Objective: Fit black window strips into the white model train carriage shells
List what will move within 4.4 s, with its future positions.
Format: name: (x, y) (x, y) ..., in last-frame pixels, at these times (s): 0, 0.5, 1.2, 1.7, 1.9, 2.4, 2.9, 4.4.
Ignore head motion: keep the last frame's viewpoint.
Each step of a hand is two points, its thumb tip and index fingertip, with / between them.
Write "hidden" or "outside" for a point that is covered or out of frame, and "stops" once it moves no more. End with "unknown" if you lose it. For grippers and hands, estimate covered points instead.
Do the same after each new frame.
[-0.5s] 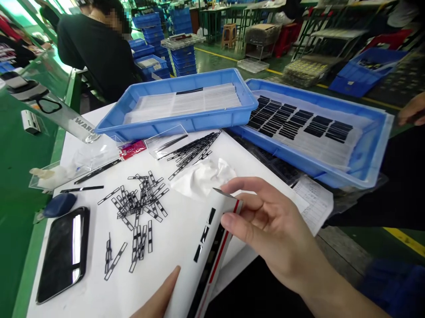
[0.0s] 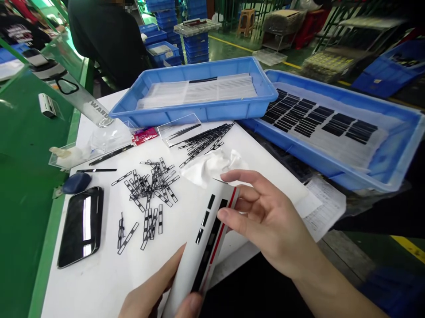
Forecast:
white model train carriage shell: (203, 247) (196, 251) (193, 254) (188, 259) (186, 262) (183, 259) (181, 262) (178, 266)
long black window strip: (209, 247) (203, 239) (205, 236) (202, 226) (203, 227) (199, 227) (198, 225) (189, 223)
right hand: (218, 212)/(221, 178) (209, 212)/(213, 178) (200, 230)/(209, 180) (194, 233)/(213, 173) (192, 241)/(213, 173) (193, 226)/(209, 176) (187, 238)/(192, 212) (174, 261)/(176, 226)

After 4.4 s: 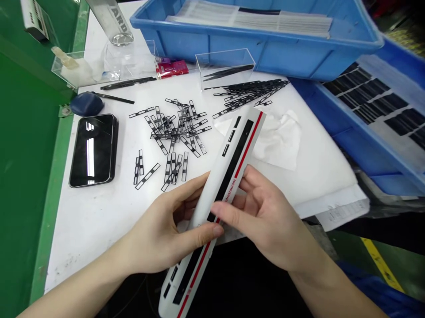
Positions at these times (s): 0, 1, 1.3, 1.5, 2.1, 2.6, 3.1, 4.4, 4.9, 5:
white model train carriage shell: (211, 210) (209, 211) (180, 234) (178, 232) (166, 230) (226, 226) (240, 218) hidden hidden hidden
long black window strip: (230, 170) (224, 169) (224, 184) (223, 183) (217, 182) (260, 215) hidden hidden hidden hidden
left hand: (221, 239)/(224, 172) (224, 246)/(227, 177) (195, 205)/(226, 204) (197, 187)/(226, 207) (191, 181)/(220, 196) (226, 275)/(226, 199) (206, 272)/(239, 212) unknown
right hand: (210, 204)/(215, 169) (207, 221)/(206, 192) (252, 194)/(237, 200) (243, 191)/(234, 203) (237, 192)/(227, 204) (298, 151)/(285, 147) (355, 153)/(331, 140) (173, 313)/(179, 288) (274, 203)/(254, 188) (271, 207)/(253, 190)

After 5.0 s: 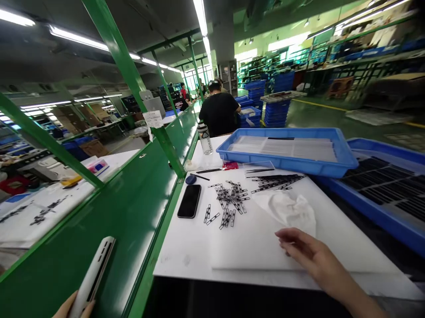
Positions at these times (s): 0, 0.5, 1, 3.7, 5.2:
white model train carriage shell: (188, 155) (188, 155) (188, 155) (165, 168) (348, 217)
black window strip with clear panes: hidden hidden hidden (253, 207) (324, 244)
black window strip with clear panes: hidden (254, 189) (242, 192) (249, 212) (249, 212)
right hand: (283, 241)/(278, 237) (257, 183)/(251, 185) (254, 192)/(247, 191) (250, 204)/(249, 202) (316, 236)/(313, 236)

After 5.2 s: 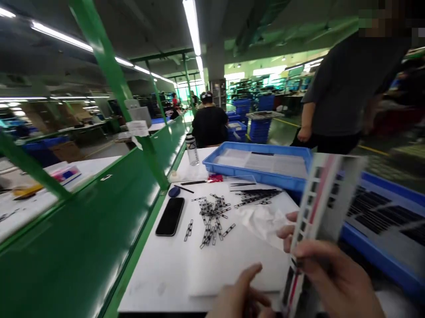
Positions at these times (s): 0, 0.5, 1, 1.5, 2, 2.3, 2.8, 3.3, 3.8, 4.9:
white model train carriage shell: (315, 234) (272, 247) (260, 248) (261, 243) (260, 242) (260, 243) (261, 246) (260, 245) (261, 218) (252, 209)
black window strip with clear panes: (296, 263) (263, 269) (254, 257) (238, 252) (238, 254) (238, 253) (239, 258) (240, 256) (235, 244) (234, 242)
left hand: (269, 299)/(262, 265) (216, 224)/(230, 226) (231, 253)/(237, 244) (231, 250)/(239, 242) (234, 252)/(241, 243) (235, 255)/(240, 244) (237, 262)/(243, 247) (241, 259)/(243, 248) (231, 250)/(231, 231) (234, 258)/(233, 229)
right hand: (289, 255)/(286, 255) (268, 259)/(264, 265) (262, 255)/(260, 261) (248, 251)/(244, 252) (246, 251)/(243, 257) (246, 251)/(243, 254) (244, 252)/(245, 254) (246, 250)/(242, 254) (234, 247)/(244, 234) (229, 243)/(232, 229)

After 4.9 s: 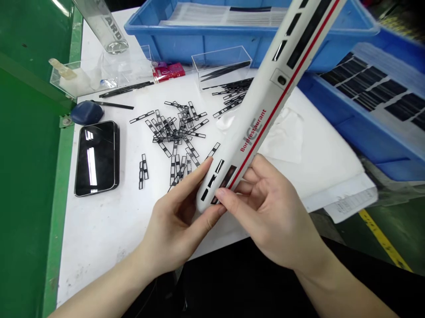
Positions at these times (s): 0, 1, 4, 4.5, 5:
white model train carriage shell: (266, 106) (260, 112) (264, 169) (257, 162) hidden
short solid black window strip: hidden hidden (257, 185) (280, 192) (289, 188)
left hand: (225, 207)/(219, 161) (231, 214)/(223, 160) (219, 190)/(216, 172) (214, 181)/(211, 166) unknown
right hand: (215, 189)/(216, 160) (218, 206)/(222, 167) (264, 185)/(271, 173) (284, 191)/(278, 175) (294, 186)/(287, 185)

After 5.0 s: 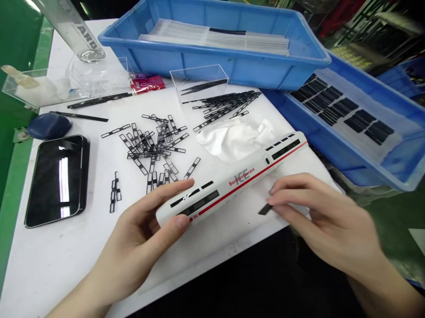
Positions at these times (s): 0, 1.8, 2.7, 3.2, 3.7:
white model train carriage shell: hidden (233, 181) (235, 159) (243, 151) (243, 140)
short solid black window strip: (267, 208) (203, 208) (189, 205) (192, 209) (199, 207)
right hand: (271, 205)/(264, 205) (200, 196)/(221, 208) (202, 193)/(200, 186) (203, 194)/(202, 183) (190, 220)/(197, 185)

